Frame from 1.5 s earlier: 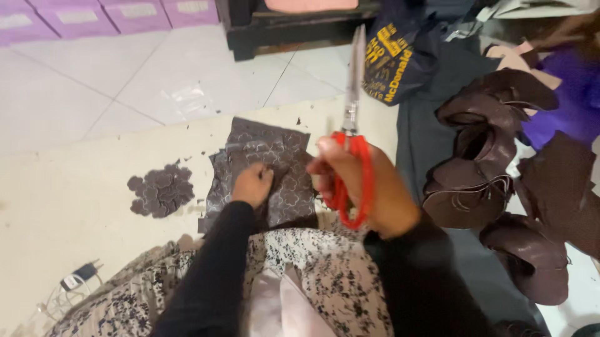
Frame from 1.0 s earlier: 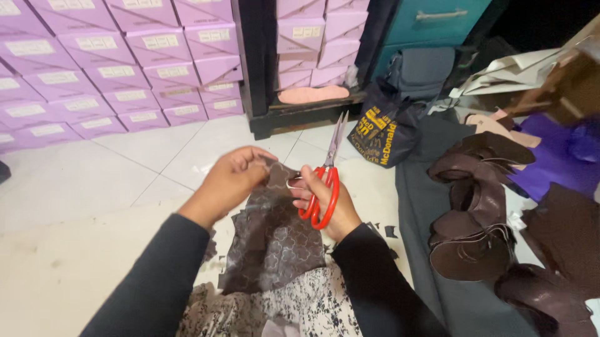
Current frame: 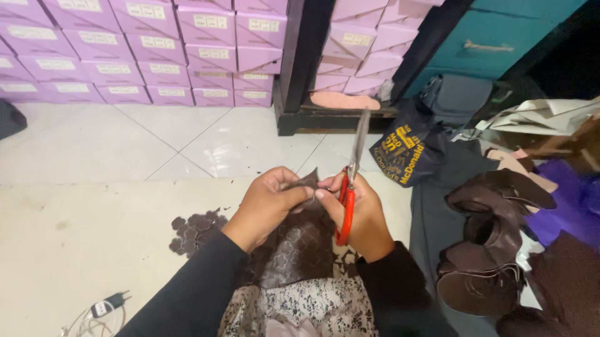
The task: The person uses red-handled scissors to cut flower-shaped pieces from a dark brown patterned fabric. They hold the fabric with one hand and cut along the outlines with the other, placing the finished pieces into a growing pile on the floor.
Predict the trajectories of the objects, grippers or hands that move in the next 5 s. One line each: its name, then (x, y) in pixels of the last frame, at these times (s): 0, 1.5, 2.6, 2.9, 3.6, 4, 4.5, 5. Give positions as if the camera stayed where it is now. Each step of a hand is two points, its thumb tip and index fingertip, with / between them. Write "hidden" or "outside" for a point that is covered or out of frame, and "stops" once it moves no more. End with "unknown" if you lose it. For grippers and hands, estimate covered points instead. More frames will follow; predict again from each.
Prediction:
red-handled scissors: (352, 181) (330, 212) (340, 215) (337, 216) (327, 219) (323, 217) stops
small brown flower-patterned fabric piece: (307, 184) (306, 168) (308, 169) (305, 172) (296, 173) (294, 174) (295, 180) (296, 179)
left hand: (309, 189)/(303, 188) (303, 167)/(297, 164) (306, 168)/(299, 164) (303, 169)/(296, 166) (295, 178)/(290, 173) stops
right hand: (319, 194)/(331, 191) (320, 213)/(315, 225) (328, 215)/(335, 237) (323, 219)/(328, 237) (316, 222)/(313, 234) (314, 222)/(312, 235) (316, 217)/(318, 237) (314, 217)/(317, 238)

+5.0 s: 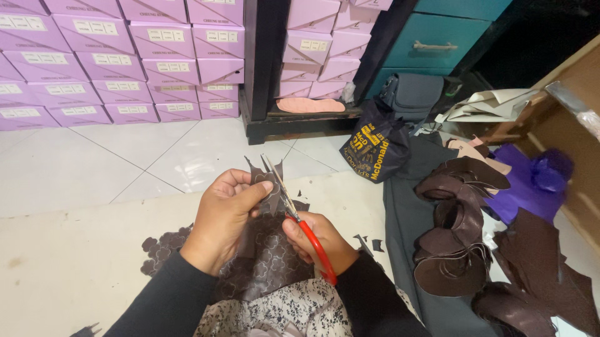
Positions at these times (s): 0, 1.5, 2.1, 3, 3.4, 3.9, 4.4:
small brown flower-patterned fabric piece: (266, 184) (266, 188) (259, 185) (252, 189) (257, 175) stops

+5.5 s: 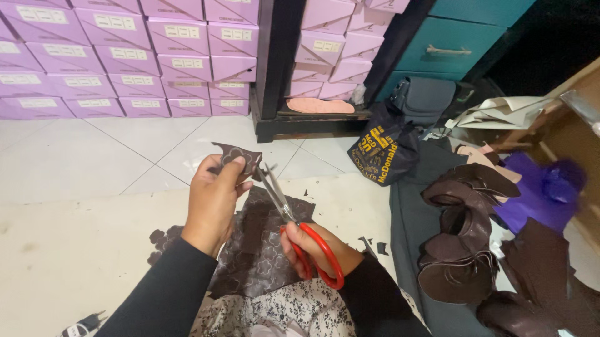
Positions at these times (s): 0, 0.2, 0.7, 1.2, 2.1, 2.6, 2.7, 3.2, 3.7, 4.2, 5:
small brown flower-patterned fabric piece: (240, 162) (243, 163) (269, 172) (271, 172) (269, 172) (266, 178) (271, 185) (274, 190) (272, 190) (276, 186) (267, 187)
left hand: (239, 160)/(239, 162) (242, 162)/(242, 162) (275, 176)/(271, 176) (277, 174)/(274, 174) (270, 175)/(265, 172) (272, 182)/(269, 179) (273, 184)/(274, 182) (275, 189)/(278, 189) (272, 185)/(274, 185) (276, 183)/(277, 184) (266, 183)/(269, 178)
right hand: (291, 221)/(293, 256) (291, 220)/(293, 253) (295, 220)/(298, 239) (292, 219)/(297, 238) (288, 219)/(295, 239) (289, 220)/(294, 239) (290, 218)/(296, 239) (295, 223)/(301, 244) (292, 220)/(302, 243) (288, 218)/(295, 240) (286, 224)/(290, 241)

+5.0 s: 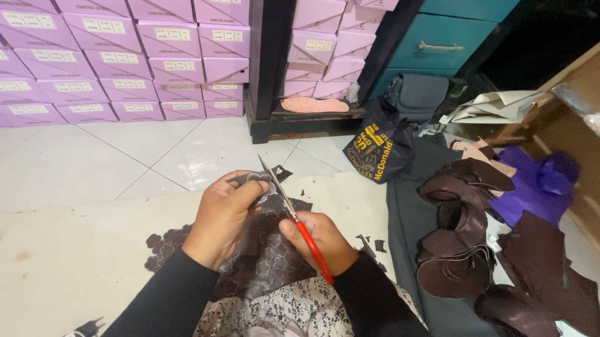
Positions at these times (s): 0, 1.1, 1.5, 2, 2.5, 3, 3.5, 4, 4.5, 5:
small brown flower-patterned fabric piece: (262, 187) (263, 175) (265, 176) (268, 175) (265, 173) stops
left hand: (261, 183)/(264, 179) (265, 172)/(261, 174) (273, 175)/(273, 174) (275, 182)/(271, 173) (272, 179)/(277, 180) (271, 179)/(276, 180) (265, 179)/(271, 181) (260, 177)/(266, 182) (259, 176)/(262, 186) (262, 176)/(265, 174)
right hand: (283, 224)/(287, 241) (280, 217)/(284, 237) (288, 216)/(292, 236) (291, 214)/(295, 233) (286, 217)/(291, 238) (289, 216)/(295, 236) (289, 219)/(295, 239) stops

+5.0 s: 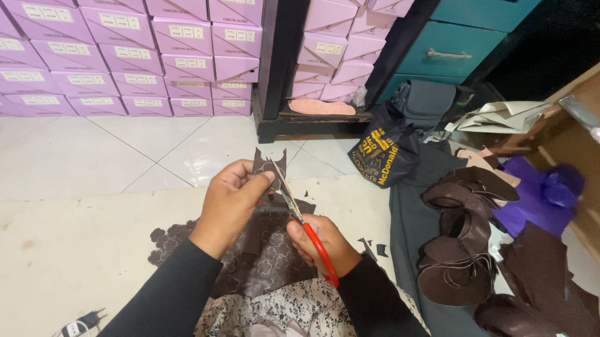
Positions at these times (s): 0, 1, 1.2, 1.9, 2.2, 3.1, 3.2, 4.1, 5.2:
small brown flower-patterned fabric piece: (269, 172) (280, 181) (281, 181) (282, 183) (276, 184) (271, 184) (271, 184) (271, 181) (274, 170)
left hand: (269, 175)/(272, 173) (277, 181)/(274, 183) (277, 181)/(273, 184) (279, 182)/(276, 185) (275, 183)/(269, 181) (274, 178)/(278, 182) (274, 178)/(278, 182) (278, 181)/(282, 183) (279, 178)/(285, 181)

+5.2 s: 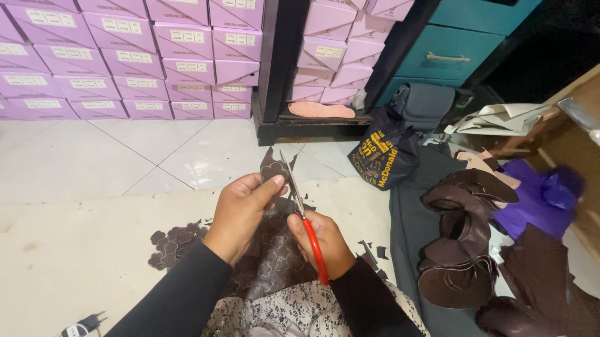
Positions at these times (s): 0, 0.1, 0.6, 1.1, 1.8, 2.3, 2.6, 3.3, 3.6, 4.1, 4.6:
small brown flower-patterned fabric piece: (275, 172) (273, 175) (273, 175) (271, 174) (272, 177) (272, 177) (273, 176) (278, 179) (279, 178) (280, 182) (284, 187)

